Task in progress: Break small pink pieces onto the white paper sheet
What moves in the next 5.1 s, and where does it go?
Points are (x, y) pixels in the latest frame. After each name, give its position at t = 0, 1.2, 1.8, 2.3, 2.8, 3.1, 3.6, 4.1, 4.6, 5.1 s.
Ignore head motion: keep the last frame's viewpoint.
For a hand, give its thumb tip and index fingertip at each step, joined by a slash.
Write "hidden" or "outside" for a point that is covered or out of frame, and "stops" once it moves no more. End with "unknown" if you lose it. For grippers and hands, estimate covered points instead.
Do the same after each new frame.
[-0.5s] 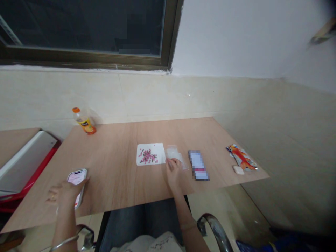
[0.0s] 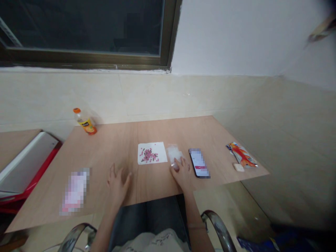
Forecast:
small clear plastic bag: (174, 157) (153, 167) (146, 173) (147, 174) (143, 169) (143, 167) (143, 165) (141, 166) (138, 165) (141, 168)
left hand: (128, 173)/(124, 168) (143, 174)/(149, 169) (142, 175)/(146, 171) (150, 180)/(148, 164) (150, 174)/(146, 161) (149, 172)/(142, 157) (147, 171)/(141, 158) (144, 170)/(138, 158) (141, 169)/(134, 156) (143, 171)/(139, 162)
right hand: (174, 167)/(175, 160) (160, 165)/(159, 164) (149, 171)/(148, 170) (149, 178)/(147, 168) (159, 162)/(158, 161) (160, 161)/(158, 160) (154, 157)/(153, 157) (153, 160)/(149, 157) (157, 160)/(156, 159) (158, 156)/(157, 157)

